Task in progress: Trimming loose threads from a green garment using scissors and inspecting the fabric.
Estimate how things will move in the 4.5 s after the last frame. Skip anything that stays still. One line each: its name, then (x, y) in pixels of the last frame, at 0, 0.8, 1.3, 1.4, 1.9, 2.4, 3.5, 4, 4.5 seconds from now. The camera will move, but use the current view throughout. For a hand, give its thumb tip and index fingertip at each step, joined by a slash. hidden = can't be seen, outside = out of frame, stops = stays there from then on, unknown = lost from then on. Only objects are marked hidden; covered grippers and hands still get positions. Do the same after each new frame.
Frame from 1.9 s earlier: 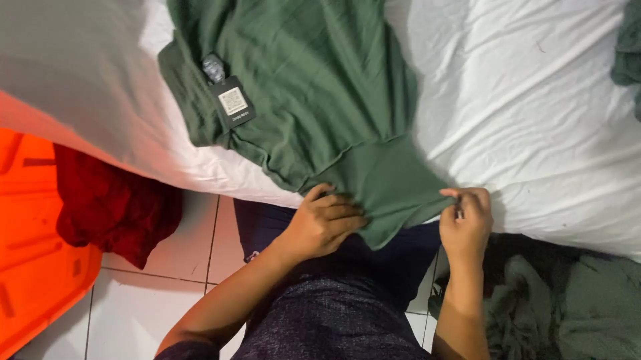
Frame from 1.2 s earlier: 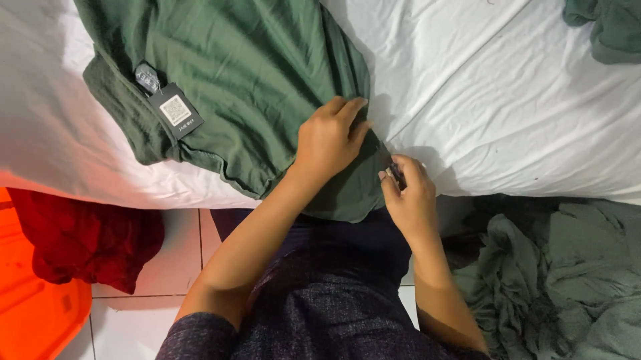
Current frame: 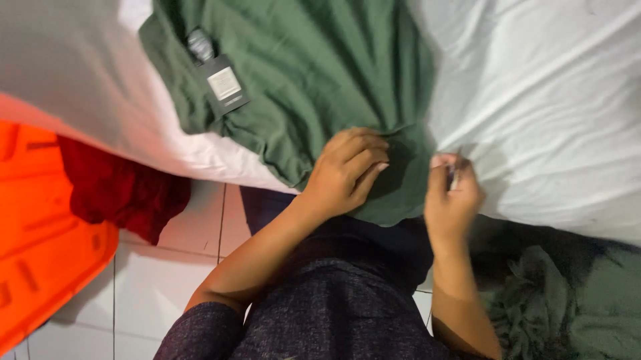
green polo shirt with hang tag: (306, 85) (262, 69) (254, 50) (254, 54) (250, 52) (235, 52) (266, 61) (283, 38) outside
small thread snips: (453, 174) (465, 91) (392, 66) (388, 62) (403, 80) (357, 100) (539, 103) (575, 29) (528, 78)
left hand: (388, 161)/(388, 160) (194, 132)/(192, 139) (346, 128)/(330, 92) (341, 126)/(322, 87) (308, 128)/(314, 125) (225, 155)/(240, 139) (160, 119)/(163, 116) (143, 79)/(147, 51) outside
right hand: (437, 159)/(438, 161) (441, 93)/(436, 101) (365, 65)/(372, 51) (371, 62)/(365, 64) (380, 67)/(388, 76) (317, 114)/(325, 87) (431, 112)/(506, 64) (543, 52)/(555, 28) outside

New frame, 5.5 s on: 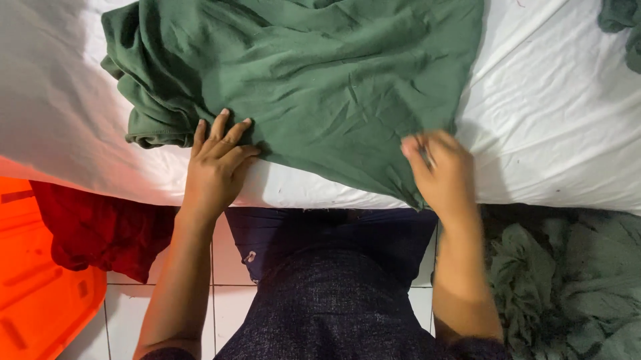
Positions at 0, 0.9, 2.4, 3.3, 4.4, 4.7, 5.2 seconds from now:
green polo shirt with hang tag: (311, 80) (303, 62) (310, 62) (310, 75) (310, 97) (310, 90) (311, 84)
small thread snips: (426, 155) (386, 73) (403, 184) (439, 133) (414, 195) (436, 210) (418, 207)
left hand: (258, 154)/(258, 150) (278, 138)/(274, 131) (308, 91)/(305, 93) (344, 150)/(340, 152) (245, 174)/(246, 175) (275, 218)/(267, 215) (246, 190)/(244, 186)
right hand: (401, 143)/(412, 152) (366, 70)/(369, 74) (378, 174)/(375, 174) (425, 116)/(419, 122) (404, 178)/(403, 178) (416, 188)/(435, 182) (400, 206)/(417, 189)

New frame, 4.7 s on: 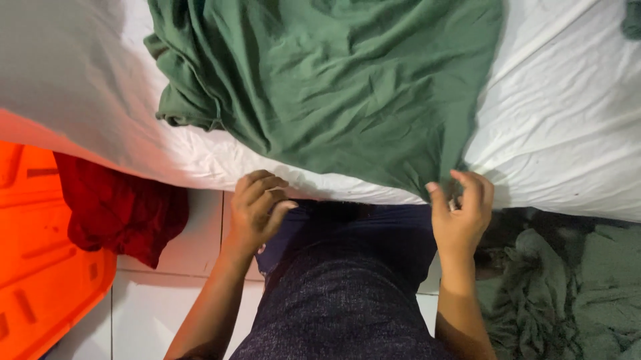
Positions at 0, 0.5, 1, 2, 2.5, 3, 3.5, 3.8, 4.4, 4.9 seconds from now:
green polo shirt with hang tag: (335, 80) (335, 76) (336, 84) (337, 69) (321, 59) (314, 53) (314, 51) (314, 51) (320, 43) (313, 48)
small thread snips: (454, 202) (435, 201) (450, 197) (446, 206) (377, 176) (363, 74) (380, 72) (395, 62) (401, 193) (397, 102)
left hand: (296, 200)/(287, 197) (267, 174)/(266, 169) (261, 158)/(263, 162) (295, 197)/(287, 191) (340, 189)/(351, 189) (371, 195)/(376, 196) (362, 191)/(370, 193) (355, 192)/(363, 193) (271, 156)/(275, 150) (245, 149)/(264, 139)
right hand: (435, 180)/(454, 175) (417, 200)/(435, 183) (451, 185)/(447, 184) (438, 192)/(441, 190) (372, 170)/(362, 167) (357, 77)/(363, 72) (364, 76)/(371, 69) (385, 56)/(383, 61) (387, 201)/(377, 192) (384, 112)/(386, 88)

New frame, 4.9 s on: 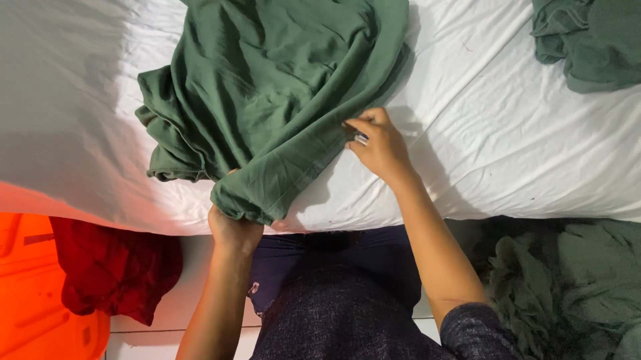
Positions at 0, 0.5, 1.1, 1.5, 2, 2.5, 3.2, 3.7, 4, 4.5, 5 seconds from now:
green polo shirt with hang tag: (280, 100) (271, 113) (262, 117) (284, 141) (290, 65) (303, 57) (296, 96) (286, 100) (287, 99) (289, 110) (289, 113)
small thread snips: (360, 136) (385, 166) (418, 119) (445, 81) (488, 20) (490, 127) (428, 182) (465, 149) (461, 140) (436, 202) (430, 204)
left hand: (228, 191)/(245, 181) (174, 203)/(210, 186) (260, 221)/(202, 168) (255, 211)/(230, 172) (226, 100)/(217, 90) (137, 58)/(124, 67) (245, 174)/(248, 168) (214, 163)/(196, 177) (207, 153)/(185, 168) (179, 182)/(190, 187) (289, 208)/(288, 176)
right hand: (350, 146)/(348, 125) (381, 169)/(377, 151) (390, 144)/(387, 136) (424, 161)/(420, 167) (454, 35)/(460, 30) (462, 114)/(468, 119) (427, 181)/(426, 172) (440, 151)/(445, 150) (437, 145)/(438, 143) (413, 208)/(412, 206) (399, 203)/(400, 192)

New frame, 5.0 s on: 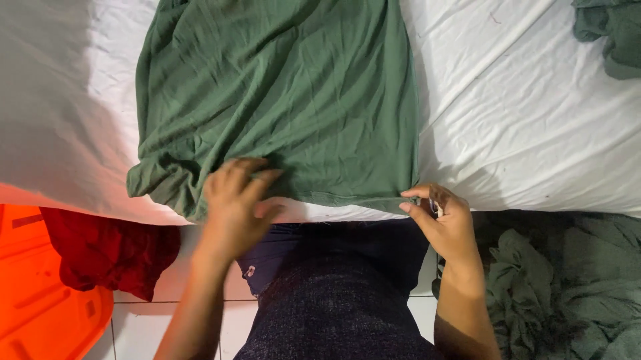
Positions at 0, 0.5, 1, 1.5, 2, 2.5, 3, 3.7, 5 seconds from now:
green polo shirt with hang tag: (280, 100) (264, 99) (259, 114) (266, 94) (259, 97) (286, 139) (289, 122) (301, 108) (294, 140)
small thread snips: (436, 207) (402, 212) (408, 214) (414, 216) (426, 235) (449, 216) (470, 198) hidden (488, 120)
left hand: (280, 205)/(279, 173) (333, 198)/(340, 181) (324, 197)/(327, 180) (338, 199)/(323, 231) (229, 198)/(271, 163) (284, 222)/(302, 209) (226, 189)/(227, 174) (274, 98)/(278, 8) (114, 155)/(100, 121)
right hand: (401, 204)/(403, 192) (374, 206)/(369, 203) (330, 210)/(349, 175) (393, 208)/(396, 206) (401, 216)/(398, 217) (489, 302)/(478, 294) (446, 185)/(438, 189) (351, 135)/(361, 91) (466, 118)/(471, 100)

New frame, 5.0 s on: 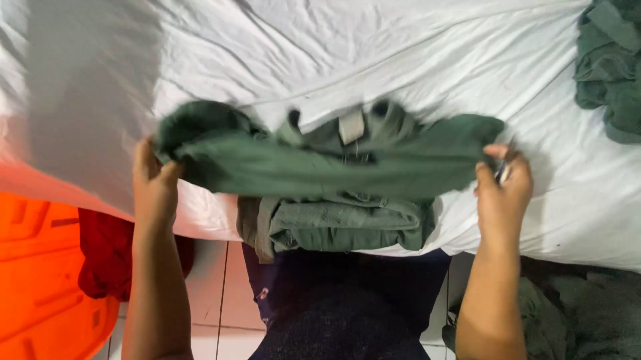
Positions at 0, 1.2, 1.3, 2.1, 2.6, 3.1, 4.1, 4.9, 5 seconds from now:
green polo shirt with hang tag: (330, 170) (336, 184) (337, 183) (326, 178) (330, 184) (333, 182) (334, 177) stops
small thread snips: (502, 168) (403, 133) (413, 142) (338, 212) (412, 185) (427, 142) (453, 142) (450, 163) (448, 161)
left hand: (178, 168)/(171, 139) (280, 145)/(275, 134) (273, 148)/(270, 141) (295, 189)/(299, 185) (286, 192)/(291, 185) (272, 184)/(275, 169) (257, 174)/(260, 148) (263, 174)/(270, 153) (267, 168)/(272, 151)
right hand: (482, 165)/(487, 150) (384, 141)/(393, 131) (392, 139)/(397, 133) (317, 198)/(312, 197) (391, 175)/(384, 175) (405, 143)/(410, 142) (433, 141)/(432, 136) (425, 160)/(425, 159) (424, 157)/(423, 156)

